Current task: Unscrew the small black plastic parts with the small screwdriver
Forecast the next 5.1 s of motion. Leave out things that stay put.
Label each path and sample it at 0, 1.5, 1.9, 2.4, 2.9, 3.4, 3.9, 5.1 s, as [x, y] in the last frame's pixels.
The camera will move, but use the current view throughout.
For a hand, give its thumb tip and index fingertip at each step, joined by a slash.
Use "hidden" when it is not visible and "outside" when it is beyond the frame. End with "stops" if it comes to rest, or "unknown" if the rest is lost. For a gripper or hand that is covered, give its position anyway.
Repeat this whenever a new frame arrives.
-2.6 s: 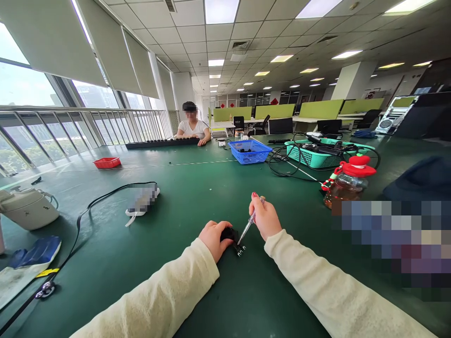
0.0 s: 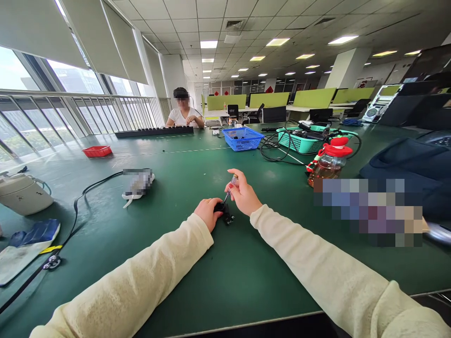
small silver screwdriver: [230, 189] [227, 194] [221, 197] [228, 193] [242, 185] [240, 187] stops
left hand: [219, 212]/[221, 202] [218, 212]/[222, 203] [219, 211]/[221, 207] [216, 207]/[223, 202] [198, 213]/[207, 201] [227, 219]/[222, 201] [223, 220]/[226, 208] [227, 221]/[225, 213]
right hand: [230, 185]/[227, 172] [226, 197]/[220, 185] [222, 200]/[214, 189] [227, 194]/[225, 184] [243, 180]/[246, 172] [240, 182]/[242, 173] stops

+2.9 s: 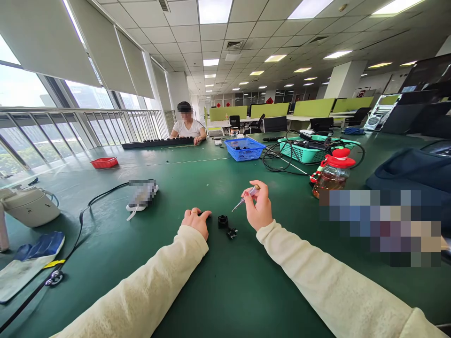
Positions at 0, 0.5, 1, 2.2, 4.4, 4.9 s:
small silver screwdriver: [245, 197] [243, 199] [242, 201] [241, 201] [238, 203] [238, 204]
small black plastic housing: [223, 223] [225, 225] [227, 227] [221, 229] hidden [113, 232]
flat black plastic cover: hidden hidden [201, 224] hidden hidden [99, 243]
left hand: [201, 225]/[210, 213] [231, 233]/[225, 213] [227, 234]/[229, 220] [231, 235]/[229, 226] unknown
right hand: [246, 192]/[249, 184] [243, 194]/[245, 185] [241, 195]/[243, 186] [241, 196]/[242, 186] [236, 199]/[235, 188] [236, 198]/[236, 188]

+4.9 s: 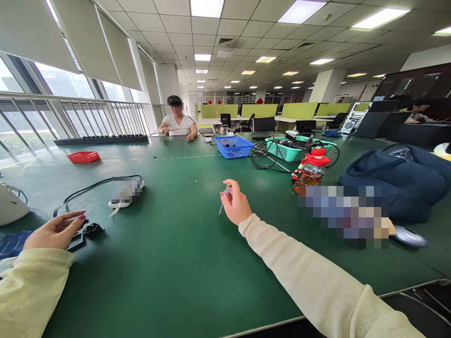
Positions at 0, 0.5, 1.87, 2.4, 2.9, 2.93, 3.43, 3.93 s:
flat black plastic cover: [76, 242] hidden [75, 235] [70, 233] [65, 231] [65, 231] [72, 220] [101, 224]

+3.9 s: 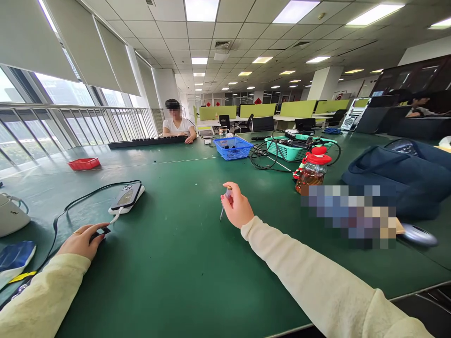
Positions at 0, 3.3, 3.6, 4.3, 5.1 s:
small black plastic housing: [94, 238] hidden [82, 248] [182, 233] [210, 226]
flat black plastic cover: [101, 232] hidden [82, 244] hidden hidden
right hand: [224, 197]/[223, 188] [224, 197]/[223, 188] [224, 197]/[223, 188] [223, 197]/[223, 188] [228, 192]/[233, 183]

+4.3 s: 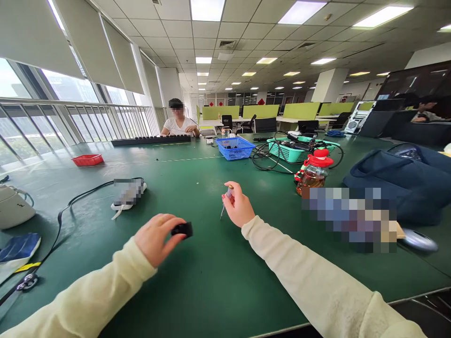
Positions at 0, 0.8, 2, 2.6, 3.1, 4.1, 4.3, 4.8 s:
small silver screwdriver: [226, 201] [228, 200] [225, 198] [236, 186] [230, 192] [220, 198] stops
small black plastic housing: [183, 230] [211, 224] stops
left hand: [182, 233]/[184, 225] [210, 227]/[211, 219] stops
right hand: [224, 196]/[224, 187] [229, 191]/[234, 183] [226, 190]/[229, 177] [239, 177]/[254, 160] [232, 180]/[234, 168] [219, 193]/[222, 183] [218, 193]/[221, 181] [221, 189]/[224, 179]

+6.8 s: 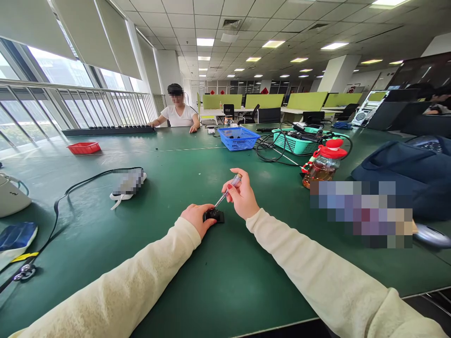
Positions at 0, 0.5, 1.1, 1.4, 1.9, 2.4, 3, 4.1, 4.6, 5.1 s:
right hand: [227, 183]/[230, 173] [226, 183]/[230, 172] [225, 180]/[232, 174] [226, 181]/[234, 179] [230, 181]/[235, 180] [230, 180]/[235, 170] [229, 179]/[236, 174] [231, 180]/[237, 179] [227, 182]/[229, 175] [219, 198]/[212, 184]

